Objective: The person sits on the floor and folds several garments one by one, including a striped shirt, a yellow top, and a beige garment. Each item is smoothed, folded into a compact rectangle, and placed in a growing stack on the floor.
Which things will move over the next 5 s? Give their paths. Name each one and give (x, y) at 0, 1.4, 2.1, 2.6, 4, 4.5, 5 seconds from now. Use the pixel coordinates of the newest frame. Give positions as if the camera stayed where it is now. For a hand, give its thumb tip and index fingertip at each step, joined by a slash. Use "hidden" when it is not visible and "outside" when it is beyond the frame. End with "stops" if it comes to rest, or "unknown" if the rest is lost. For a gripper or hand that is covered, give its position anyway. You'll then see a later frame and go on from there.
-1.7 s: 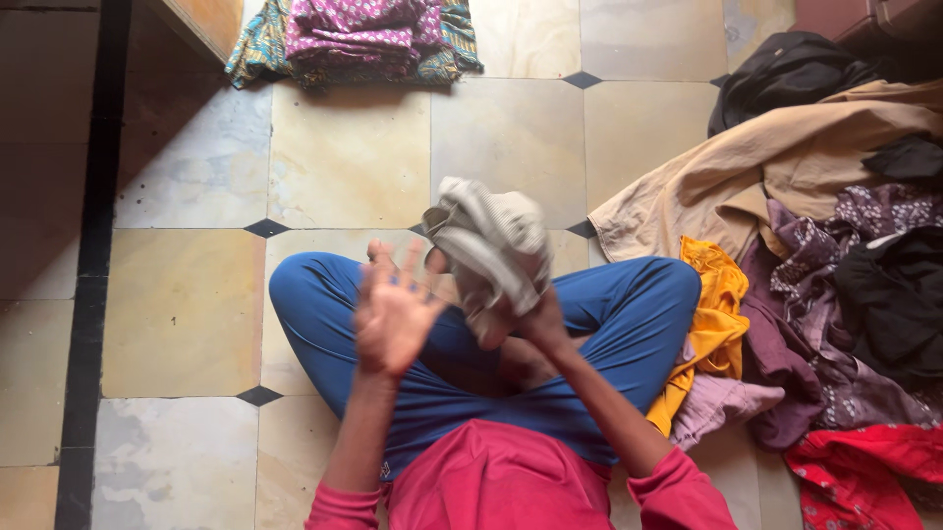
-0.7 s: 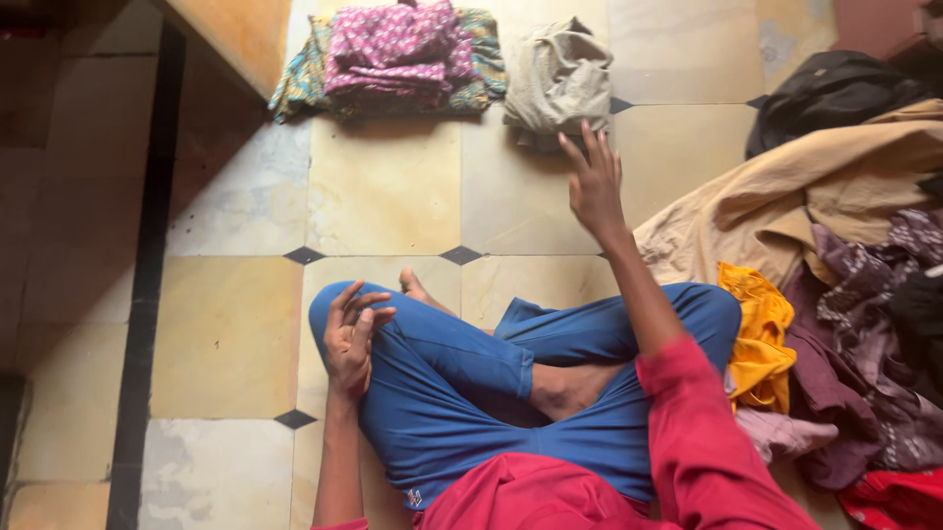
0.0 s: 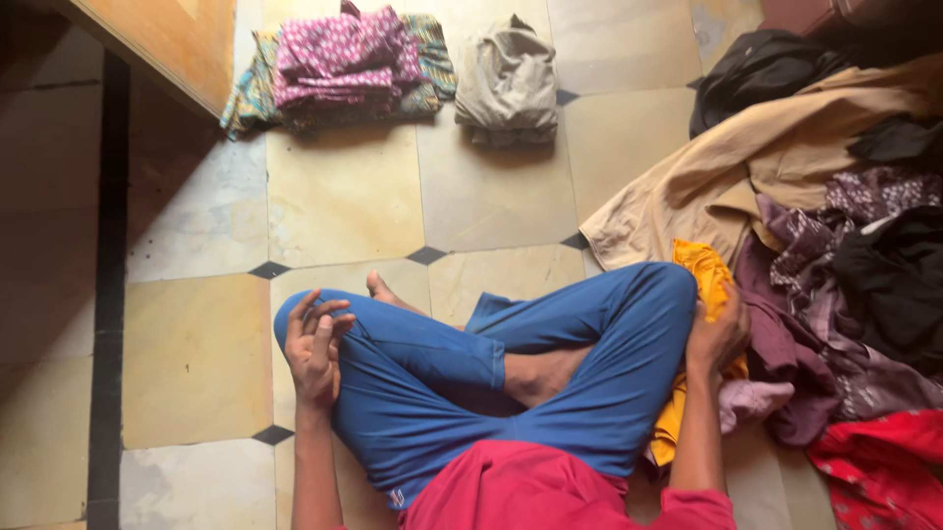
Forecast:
yellow top: (703, 302) (543, 320) (542, 277) (520, 301) (483, 170) (472, 196) (484, 209)
left hand: (328, 316)/(319, 289) (479, 300)/(486, 279) (219, 243)/(227, 230) (330, 352)/(346, 334) (343, 232)/(345, 219) (354, 249)/(359, 236) (358, 250)/(361, 237)
right hand: (702, 303)/(727, 286) (555, 266)/(560, 240) (790, 185)/(839, 157) (697, 292)/(704, 263) (632, 206)/(636, 180) (603, 235)/(596, 207) (586, 237)/(583, 214)

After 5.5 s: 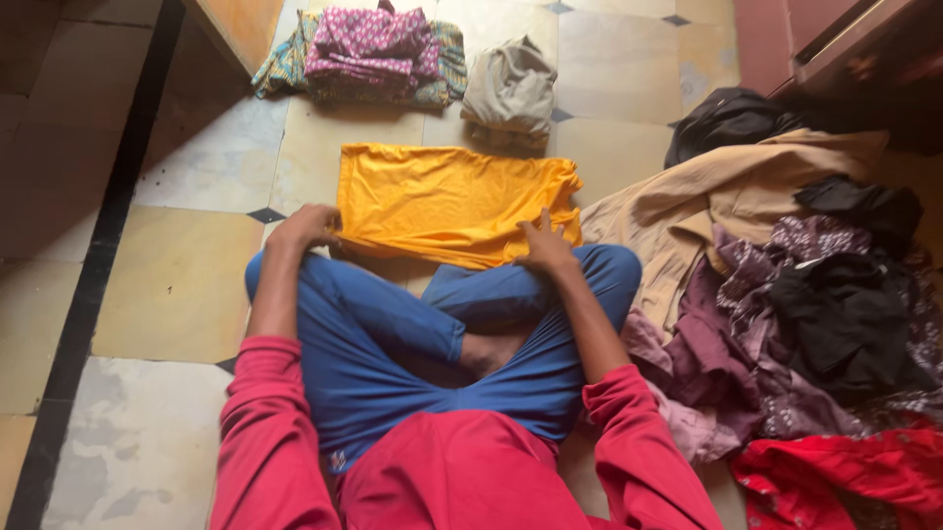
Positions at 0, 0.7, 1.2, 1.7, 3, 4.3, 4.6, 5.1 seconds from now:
yellow top: (457, 203) (457, 192) (457, 191) (461, 193) (490, 38) (462, 194) (444, 191) (450, 187)
left hand: (338, 243)/(338, 226) (339, 217)/(343, 209) (335, 202)/(338, 195) (347, 225)/(347, 212) (256, 49)/(250, 35) (334, 176)/(331, 171) (330, 189)/(322, 166) (355, 222)/(338, 184)
right hand: (516, 265)/(522, 223) (540, 241)/(537, 228) (595, 217)/(599, 203) (577, 247)/(570, 217) (742, 156)/(763, 151) (547, 145)/(543, 140) (534, 147)/(532, 109) (541, 216)/(548, 187)

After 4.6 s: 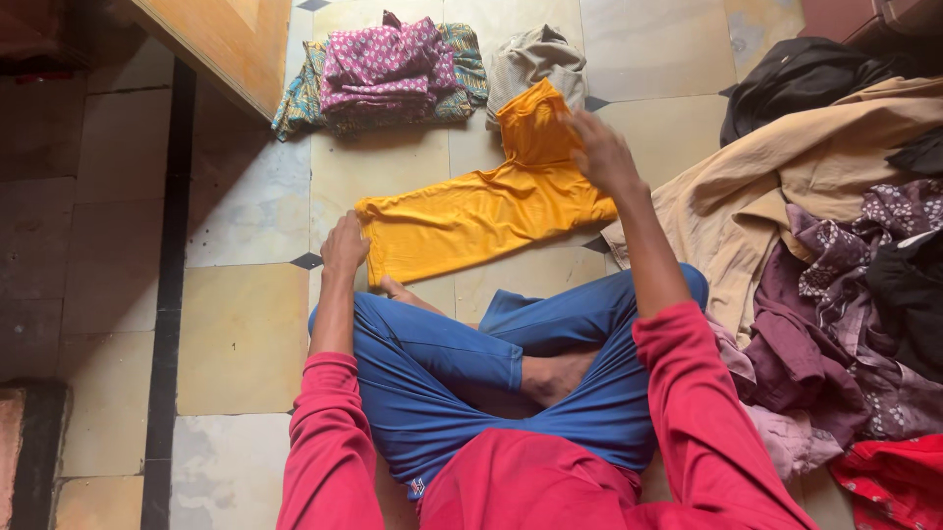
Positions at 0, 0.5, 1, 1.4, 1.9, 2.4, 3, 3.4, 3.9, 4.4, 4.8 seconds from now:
yellow top: (483, 213) (489, 213) (491, 214) (489, 234) (486, 242) (493, 241) (495, 248) stops
left hand: (369, 237)/(356, 216) (400, 267)/(375, 231) (404, 286)/(398, 267) (387, 265)/(388, 260) (378, 278)/(381, 264) (377, 280)/(381, 268) (368, 245)/(365, 235) (372, 251)/(376, 221) stops
right hand: (575, 158)/(567, 118) (593, 225)/(597, 192) (599, 212)/(598, 200) (601, 259)/(613, 244) (587, 275)/(610, 240) (590, 243)/(623, 229) (609, 240)/(634, 223) (592, 224)/(602, 208) (590, 227)/(598, 201) (584, 227)/(607, 208) (589, 211)/(602, 194)

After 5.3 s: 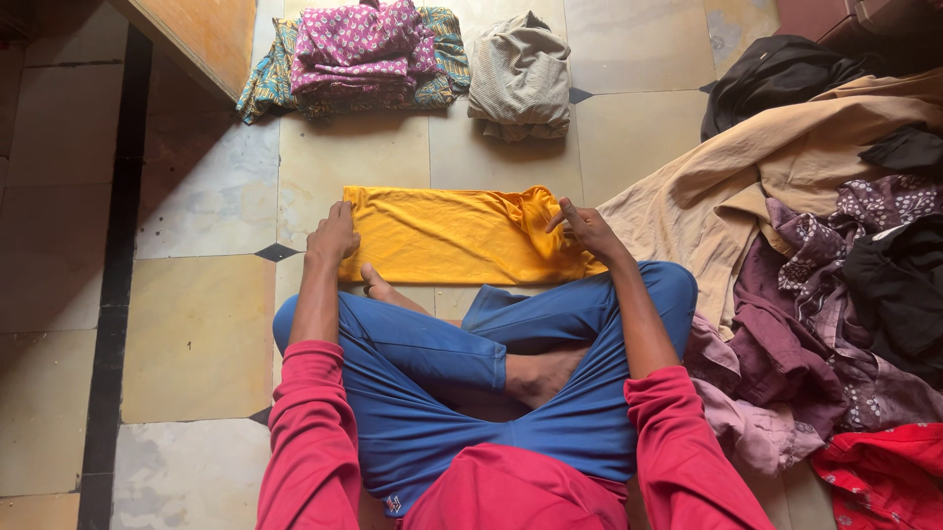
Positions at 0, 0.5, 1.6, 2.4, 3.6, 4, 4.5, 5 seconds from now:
yellow top: (471, 236) (469, 231) (467, 228) (470, 226) (467, 214) (468, 217) (486, 220) (499, 222)
left hand: (355, 236)/(346, 202) (355, 235)/(347, 203) (356, 234)/(347, 206) (359, 234)/(349, 205) (379, 235)/(391, 213) (373, 240)/(391, 236) (378, 239)/(386, 229) (377, 240)/(383, 231)
right hand: (564, 202)/(551, 224) (551, 226)/(571, 182) (547, 232)/(546, 218) (572, 223)/(581, 213) (535, 220)/(554, 215) (530, 225)/(550, 220) (545, 215)/(568, 216) (500, 239)/(502, 225)

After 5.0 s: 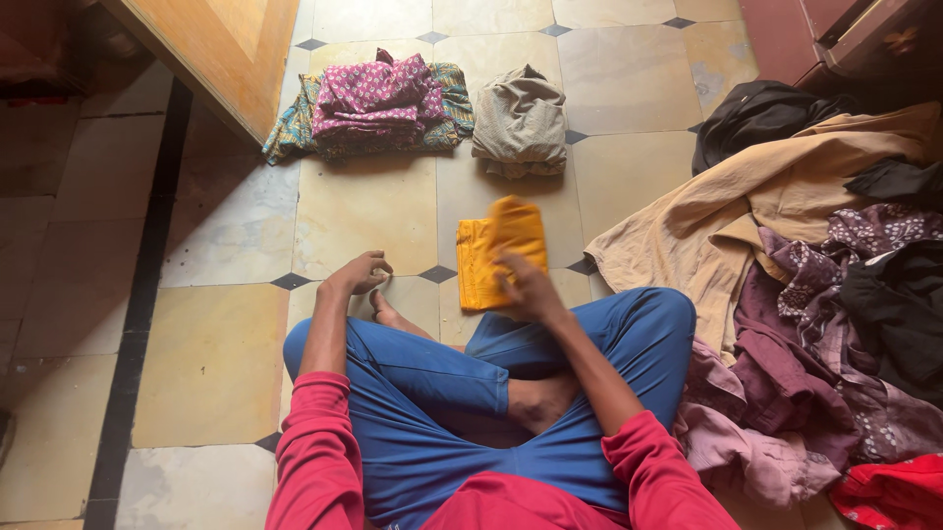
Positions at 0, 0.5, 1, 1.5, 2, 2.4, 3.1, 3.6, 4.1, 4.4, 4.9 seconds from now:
yellow top: (501, 255) (494, 256) (494, 252) (471, 269) (489, 272) (504, 259) (524, 116) stops
beige trousers: (744, 191) (744, 191) (744, 191) (744, 191) (744, 191) (744, 191) (744, 191) (744, 191) (745, 181) (740, 180) (674, 196)
left hand: (387, 279)/(393, 271) (435, 286)/(440, 258) (480, 319)/(488, 277) (457, 268)/(465, 259) (491, 286)/(473, 264) (469, 265)/(467, 247) (464, 263)/(464, 249) (467, 265)/(468, 253) (466, 267)/(469, 256) (474, 269)/(471, 254) (503, 315)/(496, 257)
right hand: (502, 270)/(504, 257) (517, 265)/(526, 245) (506, 263)/(521, 260) (480, 284)/(482, 272) (495, 264)/(488, 249) (520, 258)/(504, 254) (528, 175)/(522, 132) (589, 228)/(594, 193) (626, 251)/(627, 237) (610, 232)/(609, 212) (509, 250)/(502, 234)

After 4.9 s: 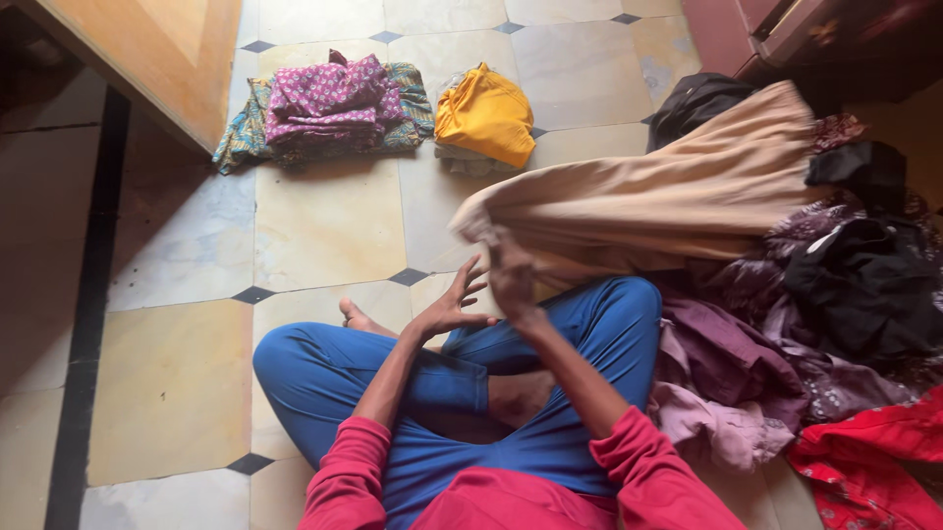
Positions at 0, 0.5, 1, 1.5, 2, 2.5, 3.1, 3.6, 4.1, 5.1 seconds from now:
beige trousers: (656, 199) (510, 241) (477, 239) (496, 248) (495, 242) (479, 281) (489, 253) (519, 217) (465, 232) (517, 231)
left hand: (488, 318)/(478, 260) (428, 271)/(422, 258) (370, 279)/(362, 268) (356, 252)/(356, 252) (317, 232)/(329, 230) (290, 287)/(272, 260) (255, 316)/(250, 288) (239, 264)/(240, 246) (213, 286)/(210, 256) (180, 319)/(187, 300)
right hand: (492, 253)/(485, 238) (381, 336)/(361, 316) (601, 204)/(622, 184) (587, 211)/(634, 191) (700, 171)/(711, 170) (656, 267)/(669, 251) (713, 261)/(734, 257) (771, 221)/(792, 229) (694, 288)/(695, 266) (763, 303)/(773, 297)

